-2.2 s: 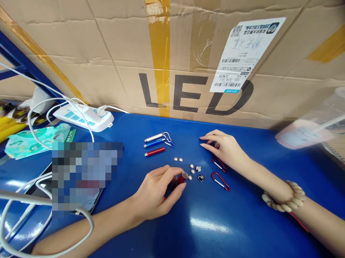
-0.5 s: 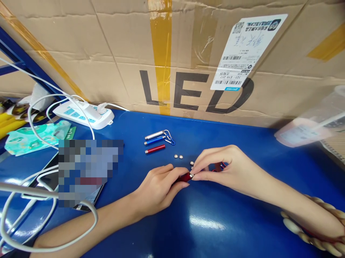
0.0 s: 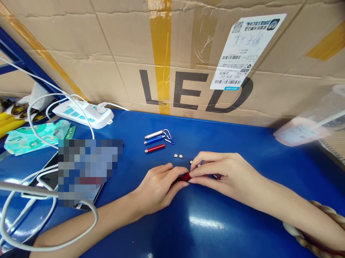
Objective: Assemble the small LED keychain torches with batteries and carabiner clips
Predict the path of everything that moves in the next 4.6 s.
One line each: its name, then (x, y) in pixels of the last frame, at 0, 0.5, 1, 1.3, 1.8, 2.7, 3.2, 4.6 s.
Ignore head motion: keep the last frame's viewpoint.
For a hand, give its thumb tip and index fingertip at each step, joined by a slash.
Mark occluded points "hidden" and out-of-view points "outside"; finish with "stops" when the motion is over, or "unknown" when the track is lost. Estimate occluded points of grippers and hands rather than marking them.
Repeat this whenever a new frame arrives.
red torch body: (184, 177) (179, 170) (176, 168) (178, 168) (179, 172) (176, 165) (177, 167) (178, 168)
silver button battery: hidden hidden (190, 177) (190, 163) hidden hidden hidden hidden
silver button battery: (192, 167) (192, 167) (192, 167) (192, 167) (192, 167) (192, 167) (189, 166) (188, 172)
left hand: (187, 181)/(188, 176) (176, 169)/(184, 169) (177, 170)/(183, 170) (177, 171)/(183, 170) (182, 175)/(187, 170) (176, 168)/(181, 164) (177, 170)/(181, 166) (179, 172)/(183, 166)
right hand: (193, 179)/(190, 182) (193, 174)/(189, 174) (189, 178)/(191, 177) (192, 164)/(188, 165) (189, 174)/(185, 174) (190, 171)/(189, 163) (191, 166)/(190, 163) (194, 173)/(187, 174)

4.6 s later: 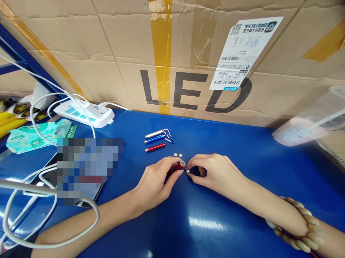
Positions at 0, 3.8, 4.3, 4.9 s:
silver torch end cap: (200, 172) (200, 172) (197, 175) (195, 178)
right hand: (193, 172)/(187, 173) (227, 204)/(226, 196) (203, 170)/(202, 175) (197, 176)/(192, 179)

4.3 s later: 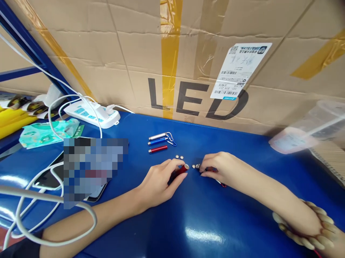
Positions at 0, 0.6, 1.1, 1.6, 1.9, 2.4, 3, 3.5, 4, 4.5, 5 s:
red torch body: (182, 170) (181, 171) (180, 168) (184, 169) (184, 169) (185, 175) (185, 175) (186, 177) (185, 172) (187, 178) (186, 173)
silver torch end cap: (199, 177) (195, 179) (187, 178) (191, 165) (190, 168) (191, 174) (190, 175) (190, 178) (189, 171) stops
left hand: (184, 173)/(186, 168) (183, 175)/(186, 170) (179, 171)/(185, 170) (180, 170)/(187, 167) (181, 169)/(187, 167) (183, 175)/(189, 174) (182, 175)/(189, 177) (180, 176)/(187, 176) (182, 173)/(190, 169) (178, 177)/(190, 176) (180, 175)/(193, 170)
right hand: (203, 172)/(202, 177) (197, 177)/(192, 180) (183, 181)/(184, 179) (192, 165)/(193, 165) (191, 168)/(191, 169) (188, 175)/(193, 174) (186, 176)/(194, 177) (190, 175)/(194, 190) (188, 171)/(193, 187) (185, 177)/(197, 196) (185, 173)/(192, 189)

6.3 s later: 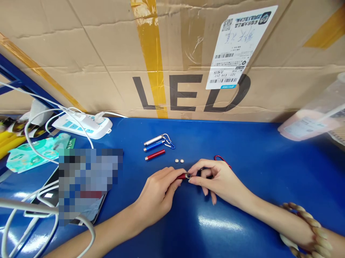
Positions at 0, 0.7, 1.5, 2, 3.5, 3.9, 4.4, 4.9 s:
red torch body: (182, 176) (185, 184) (185, 182) (185, 184) (187, 189) (187, 192) (186, 195) (184, 190)
silver torch end cap: (188, 176) (191, 183) (187, 180) (184, 185) (192, 190) (189, 193) (186, 196) (185, 190)
left hand: (180, 178)/(188, 174) (181, 184)/(186, 189) (184, 186)/(189, 184) (185, 190)/(188, 185) (185, 190)/(190, 192) (185, 192)/(186, 196) (185, 194)/(188, 194) (185, 192)/(191, 189)
right hand: (186, 179)/(186, 175) (190, 188)/(196, 185) (188, 183)/(196, 185) (184, 186)/(194, 184) (193, 188)/(198, 201) (191, 191)/(202, 205) (187, 189)/(198, 208) (186, 188)/(196, 204)

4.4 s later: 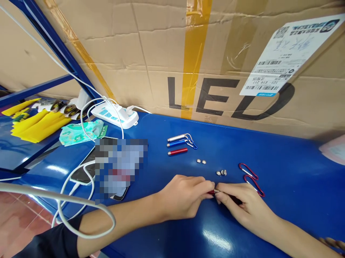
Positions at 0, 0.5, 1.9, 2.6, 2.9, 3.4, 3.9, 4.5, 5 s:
red torch body: (211, 193) (209, 188) (205, 177) (202, 177) (200, 175) (198, 178) (201, 180) (213, 199) (210, 195)
silver torch end cap: (216, 192) (216, 187) (241, 167) (219, 153) stops
silver button battery: hidden hidden (241, 177) (296, 229) (296, 229) (296, 229) (272, 216) (245, 200) (226, 189)
left hand: (211, 192)/(212, 193) (211, 190)/(216, 188) (202, 176)/(207, 184) (200, 176)/(205, 181) (199, 175)/(201, 176) (200, 176)/(203, 178) (204, 179)/(205, 180) (223, 203)/(217, 204) (220, 199)/(215, 198)
right hand: (213, 188)/(222, 208) (212, 187)/(219, 205) (247, 174)/(250, 178) (270, 185)/(270, 181) (300, 228)/(281, 214) (315, 232)/(288, 219) (305, 227)/(280, 223) (251, 205)/(241, 205) (228, 187)/(224, 188)

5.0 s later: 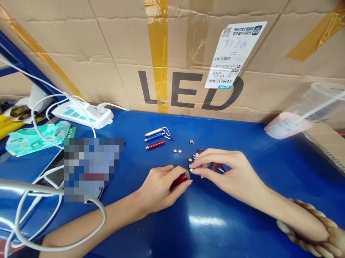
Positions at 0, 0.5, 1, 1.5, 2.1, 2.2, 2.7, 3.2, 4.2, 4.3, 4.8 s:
red torch body: (182, 178) (184, 179) (184, 175) (175, 171) (180, 172) (182, 173) (182, 174) (179, 170) (181, 174) stops
silver button battery: hidden hidden hidden (191, 166) (192, 161) (190, 168) (187, 173) hidden hidden hidden hidden
silver button battery: (190, 160) (190, 160) (190, 160) (190, 160) (190, 160) (190, 160) (190, 160) (190, 159) (186, 173) (186, 172) hidden
left hand: (190, 180)/(187, 181) (191, 181)/(190, 180) (188, 177)/(189, 176) (182, 170)/(180, 176) (188, 174)/(185, 175) (188, 174)/(187, 174) (189, 175)/(187, 174) (184, 168)/(184, 173) (188, 176)/(186, 177) (189, 177)/(187, 177) (188, 176)/(185, 181)
right hand: (194, 168)/(191, 170) (188, 178)/(187, 176) (191, 179)/(187, 178) (193, 167)/(192, 165) (198, 162)/(192, 160) (197, 169)/(192, 166) (193, 179)/(189, 180) (195, 160)/(190, 157) (194, 175)/(188, 175) (194, 175)/(188, 175) (199, 147)/(194, 139)

